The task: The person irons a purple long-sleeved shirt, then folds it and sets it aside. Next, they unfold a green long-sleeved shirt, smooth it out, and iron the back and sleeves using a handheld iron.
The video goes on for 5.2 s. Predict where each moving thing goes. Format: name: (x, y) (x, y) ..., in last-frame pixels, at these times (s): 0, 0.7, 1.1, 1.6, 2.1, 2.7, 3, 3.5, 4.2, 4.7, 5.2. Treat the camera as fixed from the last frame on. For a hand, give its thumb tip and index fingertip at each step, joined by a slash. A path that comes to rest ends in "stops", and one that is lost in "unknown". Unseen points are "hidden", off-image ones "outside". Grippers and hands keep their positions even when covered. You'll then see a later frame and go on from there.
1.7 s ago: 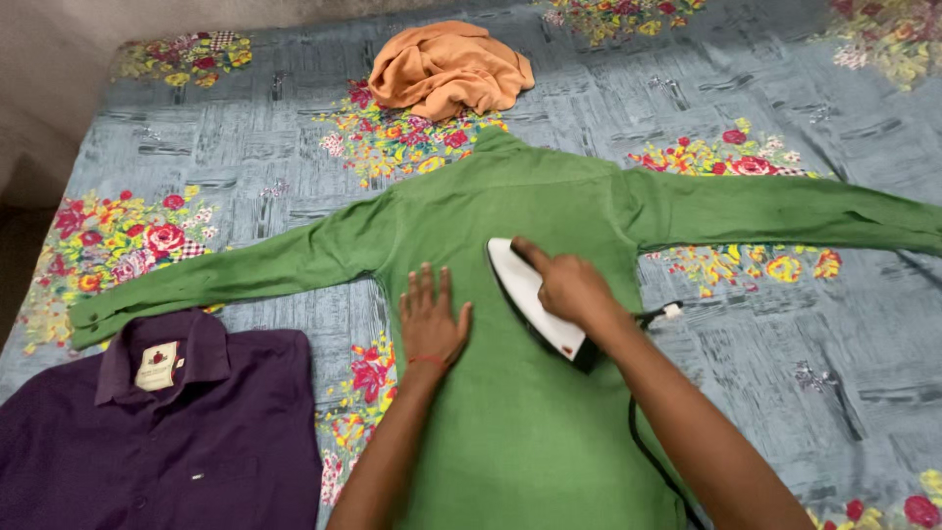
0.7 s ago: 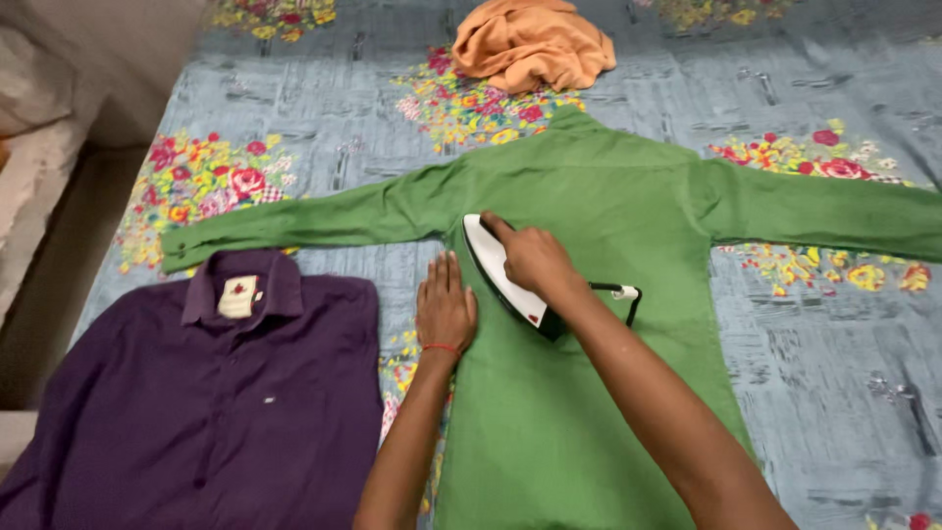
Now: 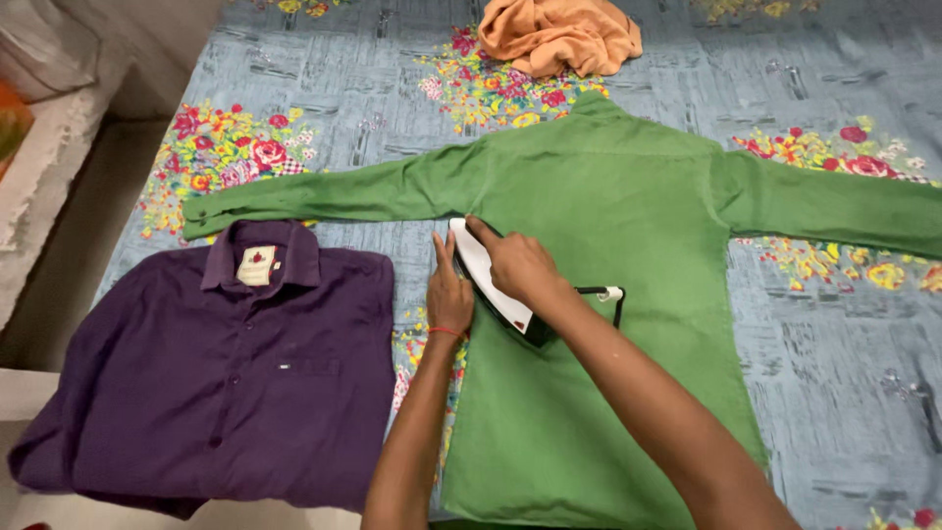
white and black corded iron: (497, 281) (551, 295) (648, 311) (687, 345) (689, 355) (597, 341) (566, 340) (541, 372) (590, 445) (655, 425) (745, 427)
left hand: (460, 282)/(435, 234) (501, 281)/(495, 246) (526, 299)/(511, 257) (599, 328)/(583, 283) (576, 333)/(555, 286) (507, 358)/(477, 311) (499, 380)/(465, 332) (482, 387)/(449, 337) (501, 405)/(485, 359) (592, 398)/(578, 345) (636, 428)/(619, 371)
right hand: (506, 262)/(470, 215) (555, 271)/(534, 222) (663, 295)/(655, 238) (712, 334)/(699, 271) (705, 348)/(680, 284) (611, 330)/(564, 279) (579, 328)/(528, 283) (555, 359)/(497, 315) (605, 427)/(566, 364) (673, 403)/(651, 337) (768, 414)/(751, 343)

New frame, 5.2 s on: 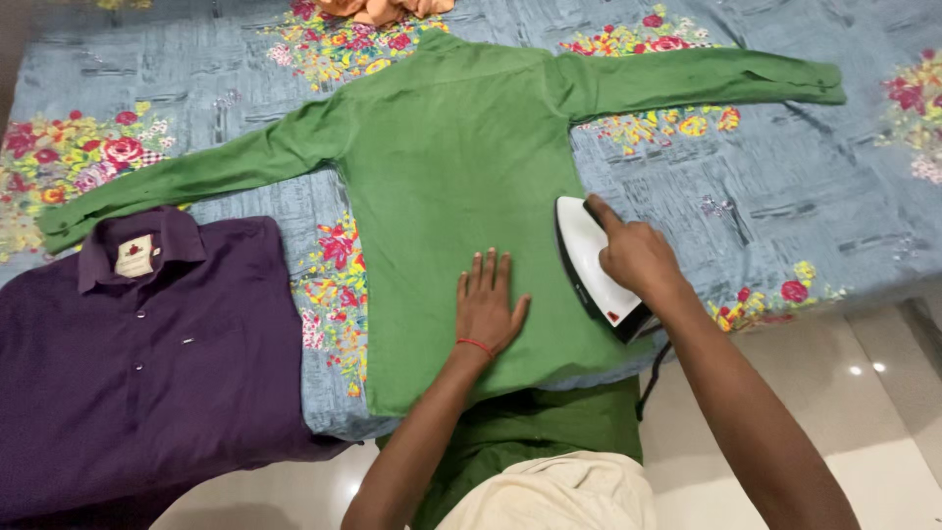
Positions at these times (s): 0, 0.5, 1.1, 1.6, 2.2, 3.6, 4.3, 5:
white and black corded iron: (602, 266) (541, 316) (442, 331) (397, 358) (505, 324) (596, 152) (604, 100) (675, 140)
left hand: (526, 297)/(503, 254) (443, 318)/(415, 283) (379, 318)/(356, 288) (324, 345)/(306, 317) (414, 328)/(378, 288) (521, 194)/(506, 157) (536, 131)/(522, 97) (543, 142)/(536, 107)
right hand: (615, 250)/(593, 198) (550, 300)/(514, 252) (451, 316)/(407, 271) (410, 342)/(360, 310) (526, 316)/(495, 268) (609, 140)/(598, 89) (618, 89)/(607, 52) (688, 152)/(706, 130)

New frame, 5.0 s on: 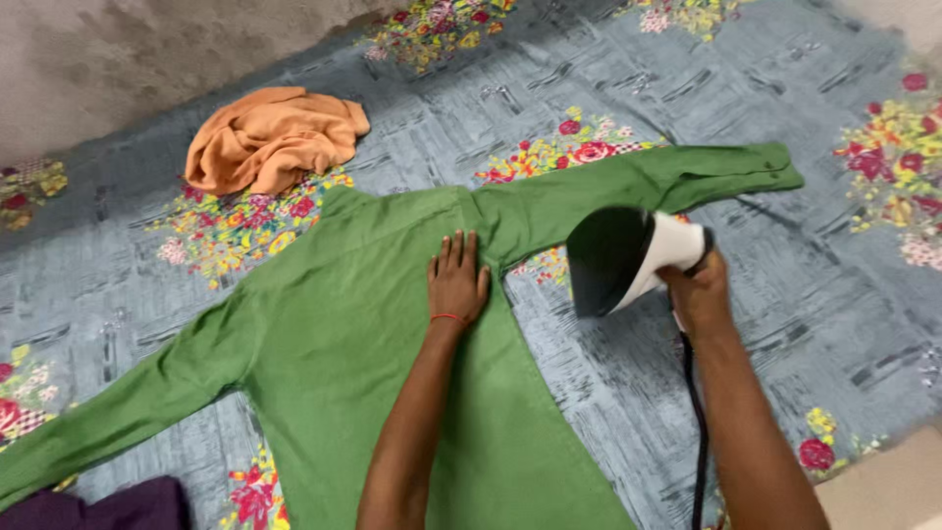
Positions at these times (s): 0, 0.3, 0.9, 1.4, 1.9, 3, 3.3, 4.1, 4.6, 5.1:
white and black corded iron: (630, 259) (620, 271) (615, 273) (615, 273) (619, 266) (584, 224) (637, 193) (756, 208) (666, 209) (491, 221)
left hand: (484, 266)/(467, 230) (485, 274)/(470, 237) (471, 238)/(456, 205) (477, 241)/(459, 209) (475, 239)/(457, 202) (500, 234)/(473, 203) (517, 237)/(510, 198) (612, 245)/(598, 197) (546, 248)/(544, 212) (459, 244)/(436, 214)
right hand: (650, 262)/(663, 232) (638, 278)/(637, 258) (680, 268)/(662, 239) (723, 194)/(737, 164) (678, 297)/(678, 255) (597, 192)/(591, 160) (657, 173)/(660, 136) (778, 198)/(805, 152) (676, 210)/(673, 154) (499, 202)/(479, 166)

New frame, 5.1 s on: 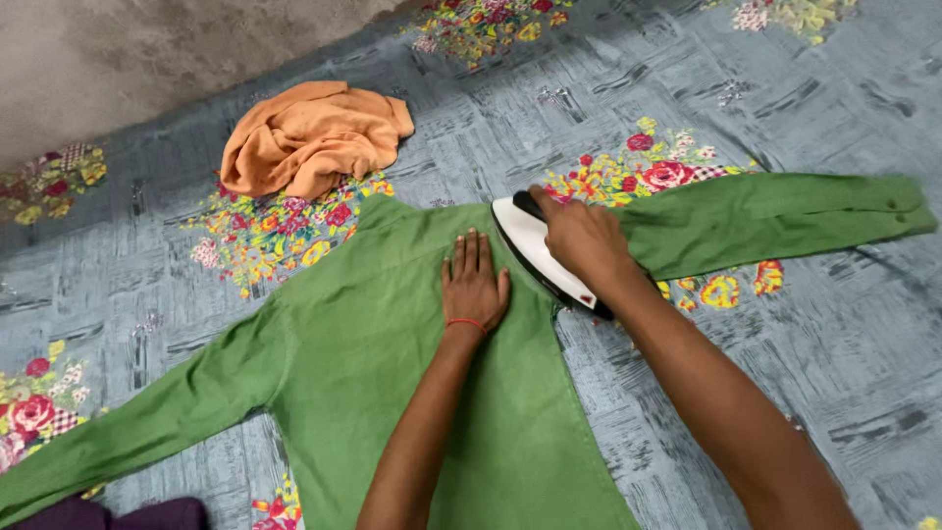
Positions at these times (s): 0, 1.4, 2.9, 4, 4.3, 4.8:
white and black corded iron: (548, 253) (373, 343) (253, 362) (154, 427) (295, 365) (307, 339)
left hand: (504, 270)/(481, 235) (4, 491)/outside (187, 425)/(135, 402) (57, 486)/(1, 483) (45, 503)/outside (228, 385)/(194, 362)
right hand: (557, 231)/(537, 189) (305, 345)/(272, 299) (187, 373)/(137, 339) (66, 442)/outside (215, 382)/(154, 364) (248, 342)/(193, 319)

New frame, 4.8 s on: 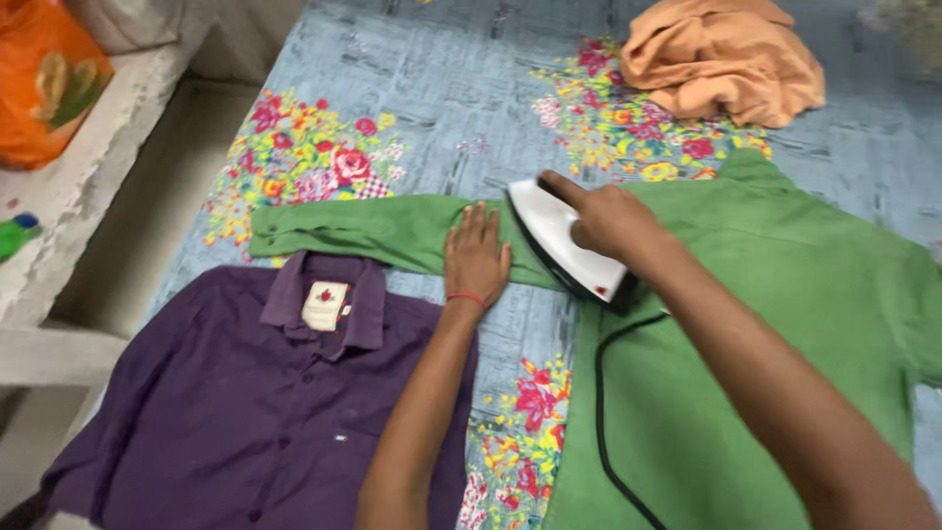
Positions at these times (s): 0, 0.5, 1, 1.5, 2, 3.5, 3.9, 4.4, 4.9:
white and black corded iron: (571, 244) (650, 250) (641, 310) (746, 336) (755, 283) outside outside (906, 387) (861, 420)
left hand: (508, 246)/(493, 209) (506, 259)/(486, 215) (562, 294)/(564, 242) (603, 338)/(596, 284) (693, 281)/(688, 234) (698, 282)/(686, 227) (641, 284)/(631, 237) (658, 321)/(639, 268) (670, 366)/(656, 328)
right hand: (585, 226)/(546, 174) (664, 238)/(640, 172) (658, 291)/(615, 234) (768, 320)/(763, 246) (780, 263)/(777, 194) outside outside (932, 377)/outside (887, 406)/(880, 322)

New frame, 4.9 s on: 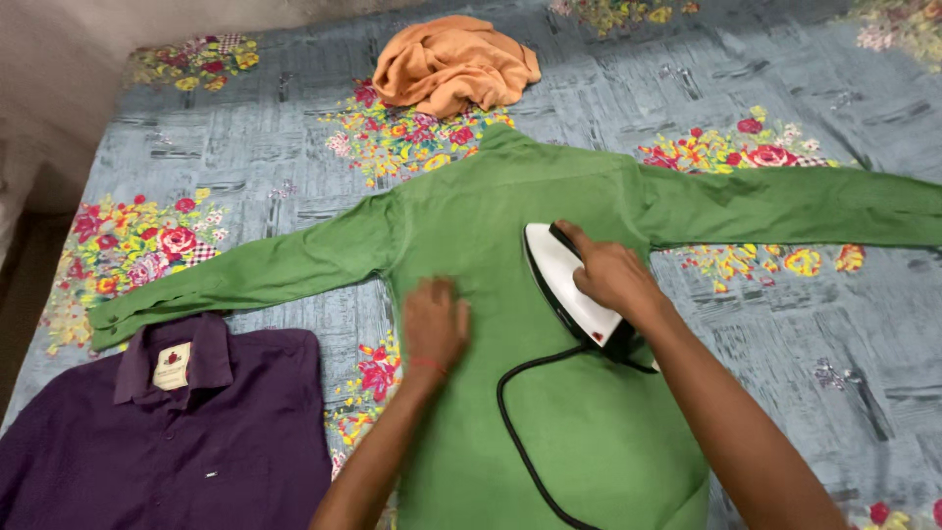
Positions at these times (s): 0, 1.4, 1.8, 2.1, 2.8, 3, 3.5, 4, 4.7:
white and black corded iron: (578, 287) (508, 298) (638, 267) (662, 306) (560, 363) (628, 390) (666, 414) (656, 424) (603, 500)
left hand: (465, 303)/(448, 280) (440, 320)/(413, 282) (439, 323)/(412, 285) (441, 320)/(413, 284) (486, 371)/(452, 330) (477, 376)/(441, 334) (475, 390)/(448, 350) (476, 434)/(446, 389) (459, 460)/(428, 413)
right hand: (586, 271)/(563, 219) (516, 282)/(486, 233) (649, 251)/(636, 195) (666, 291)/(649, 230) (575, 340)/(538, 295) (644, 376)/(615, 315) (680, 408)/(653, 340) (668, 419)/(642, 349) (613, 497)/(581, 420)

